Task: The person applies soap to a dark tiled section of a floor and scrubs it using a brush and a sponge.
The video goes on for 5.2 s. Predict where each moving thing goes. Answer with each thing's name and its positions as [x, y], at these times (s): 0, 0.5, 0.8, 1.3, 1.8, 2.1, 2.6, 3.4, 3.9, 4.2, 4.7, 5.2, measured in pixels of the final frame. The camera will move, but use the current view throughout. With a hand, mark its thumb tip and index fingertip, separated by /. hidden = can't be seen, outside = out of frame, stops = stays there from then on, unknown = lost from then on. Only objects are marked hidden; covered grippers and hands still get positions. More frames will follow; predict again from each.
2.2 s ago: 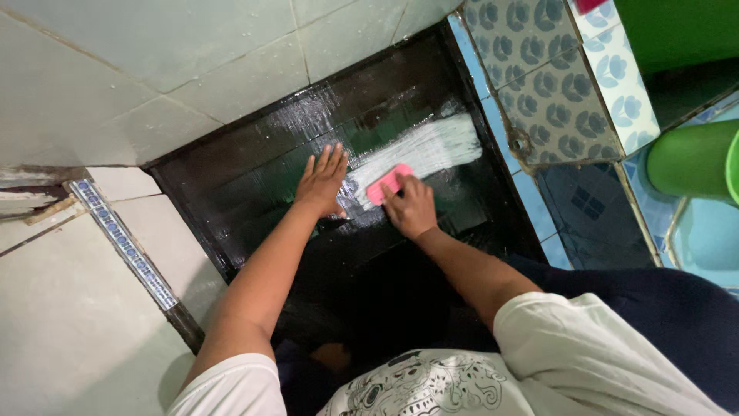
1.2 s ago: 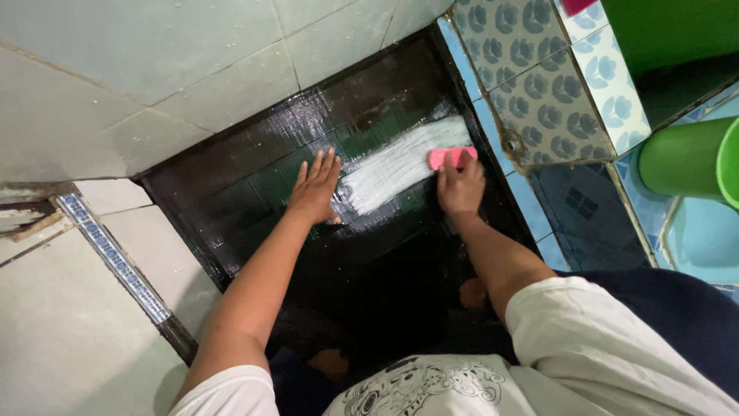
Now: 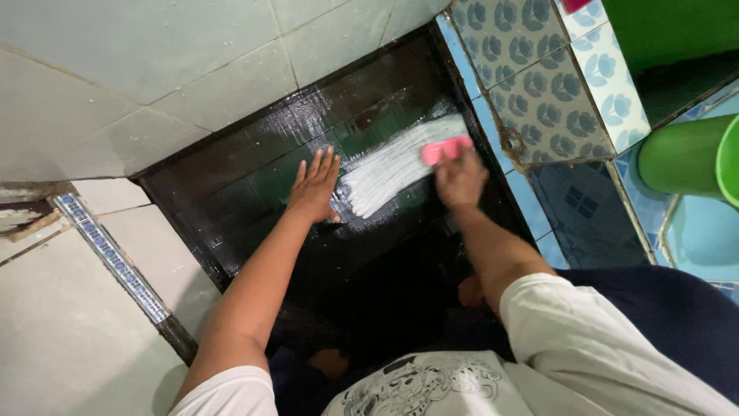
pink scrub brush: [446, 150] [382, 193] [434, 165] [446, 160] [398, 186] [411, 176] [421, 153] [357, 168] [357, 172] [307, 193] [347, 174] [260, 222]
left hand: [334, 223]/[336, 156] [332, 223]/[335, 156] [335, 225]/[337, 157] [335, 224]/[338, 158] [335, 224]/[337, 158] [335, 223]/[337, 158] [299, 223]/[308, 178] [227, 273]/[217, 232] [220, 284]/[213, 245] [223, 287]/[215, 252] [212, 270]/[223, 246] [209, 274]/[219, 249]
right hand: [433, 167]/[435, 155] [386, 203]/[385, 192] [426, 178]/[426, 164] [435, 172]/[437, 161] [401, 198]/[396, 187] [409, 186]/[412, 182] [416, 167]/[416, 153] [358, 180]/[360, 176] [356, 180]/[357, 178] [311, 199]/[313, 198] [357, 189]/[338, 181] [278, 230]/[258, 224]

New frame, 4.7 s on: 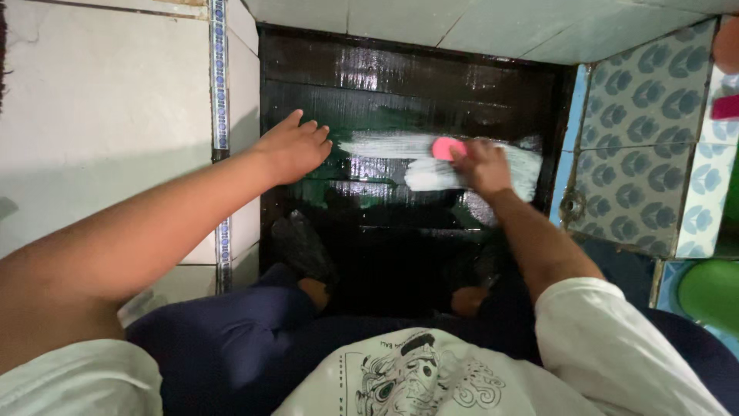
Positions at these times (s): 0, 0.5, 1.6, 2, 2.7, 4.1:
pink scrub brush: [455, 150] [356, 144] [442, 154] [340, 149] [336, 152] [390, 159]
left hand: [304, 157]/[324, 142] [296, 159]/[315, 143] [295, 162]/[313, 149] [295, 170]/[310, 160] [289, 169]/[302, 160] [291, 167]/[300, 163]
right hand: [454, 168]/[445, 151] [366, 160]/[354, 144] [441, 166]/[433, 151] [359, 163]/[342, 148] [353, 166]/[340, 153] [398, 172]/[389, 160]

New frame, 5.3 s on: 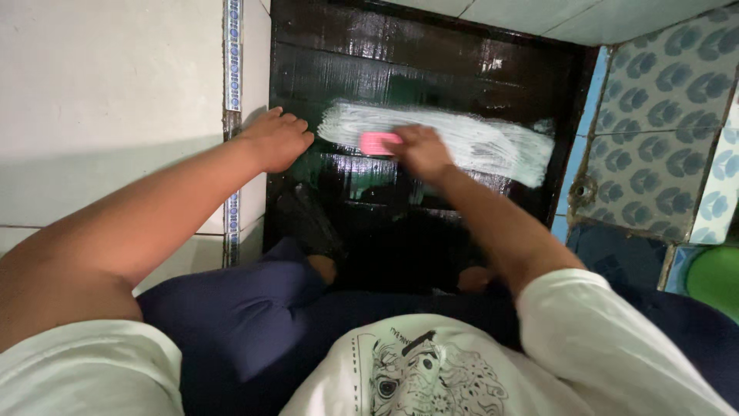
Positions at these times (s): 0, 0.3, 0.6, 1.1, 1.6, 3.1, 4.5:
pink scrub brush: [383, 143] [421, 151] [329, 138] [419, 152] [384, 153] [335, 147] [376, 148]
right hand: [388, 146]/[388, 129] [427, 165]/[416, 150] [347, 151]/[330, 138] [429, 167]/[414, 152] [406, 166]/[382, 155] [359, 173]/[339, 146] [387, 159]/[379, 146]

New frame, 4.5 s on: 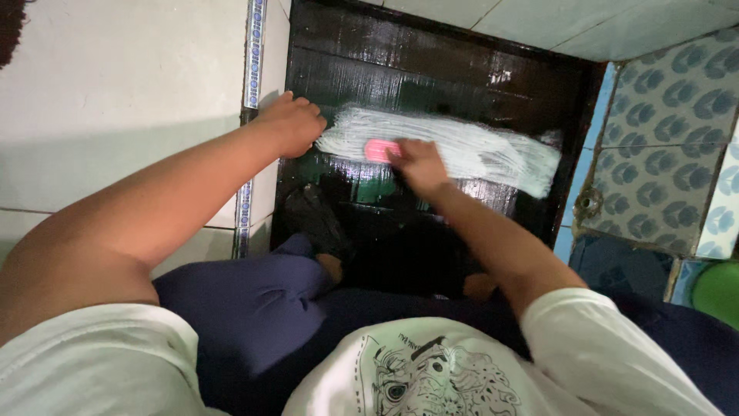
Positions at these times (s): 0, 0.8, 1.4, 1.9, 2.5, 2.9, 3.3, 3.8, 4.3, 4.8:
pink scrub brush: [387, 151] [412, 155] [448, 166] [330, 142] [420, 154] [372, 131] [448, 145] [381, 125] [394, 125] [433, 131]
left hand: [305, 144]/[311, 131] [297, 133]/[305, 126] stops
right hand: [398, 163]/[391, 150] [417, 165]/[414, 151] [449, 177]/[440, 165] [347, 158]/[333, 141] [423, 161]/[424, 150] [382, 145]/[374, 130] [446, 148]/[451, 139] [389, 141]/[382, 125] [399, 135]/[396, 123] [445, 150]/[433, 135]

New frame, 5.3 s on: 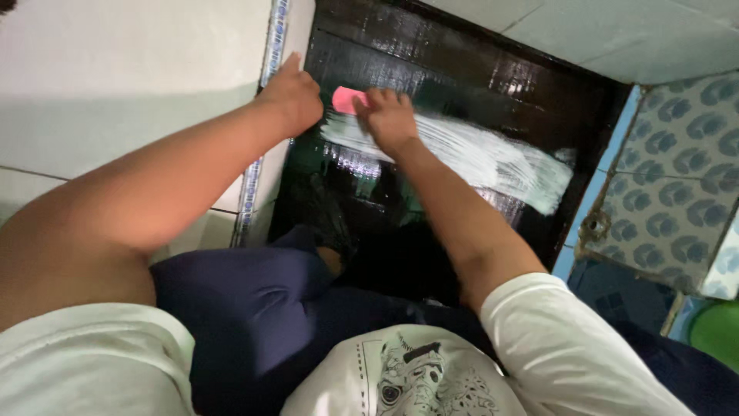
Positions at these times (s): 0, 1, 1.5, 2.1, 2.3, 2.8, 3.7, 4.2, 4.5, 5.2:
pink scrub brush: [354, 102] [343, 101] [463, 148] [411, 129] [474, 156] [349, 118] [341, 121] [443, 161] [337, 134] [380, 149]
left hand: [300, 112]/[301, 108] [292, 122]/[293, 116] [298, 119]/[299, 118] [294, 121]/[295, 118] [297, 120]/[299, 117] [294, 129]/[297, 124] [297, 124]/[298, 119] [298, 122]/[302, 117] [293, 126]/[296, 122] [293, 121]/[294, 115]
right hand: [369, 121]/[358, 102] [358, 120]/[348, 100] [478, 165]/[460, 149] [422, 152]/[413, 132] [479, 159]/[472, 156] [361, 134]/[354, 119] [358, 138]/[346, 122] [449, 178]/[438, 162] [353, 150]/[341, 134] [398, 166]/[380, 149]

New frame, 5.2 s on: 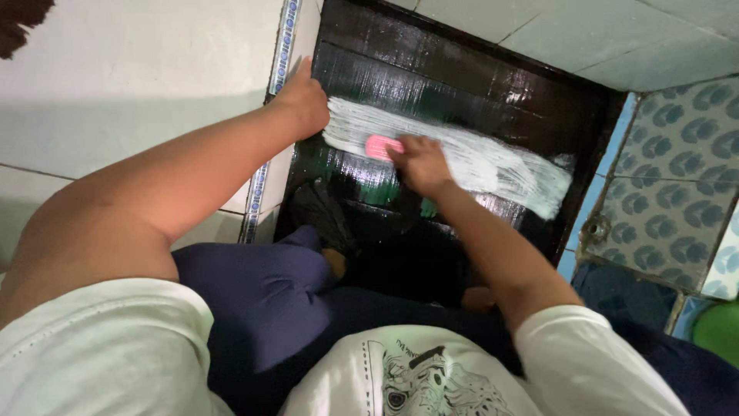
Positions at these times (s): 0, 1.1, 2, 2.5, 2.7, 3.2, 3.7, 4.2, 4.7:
pink scrub brush: [388, 149] [341, 137] [342, 136] [453, 157] [378, 128] [502, 147] [396, 139] [535, 165] [540, 155]
left hand: [303, 120]/[304, 115] [300, 128]/[299, 120] [300, 130]/[301, 126] [308, 125]/[309, 124] [307, 128]/[307, 125] [311, 125]/[312, 124] [337, 134]/[341, 130] [432, 125]/[432, 120] [460, 135]/[468, 128]
right hand: [405, 166]/[387, 150] [363, 163]/[345, 137] [363, 158]/[347, 136] [456, 165]/[456, 157] [387, 149]/[380, 129] [486, 157]/[495, 147] [406, 161]/[408, 138] [518, 172]/[531, 168] [528, 172]/[541, 161]

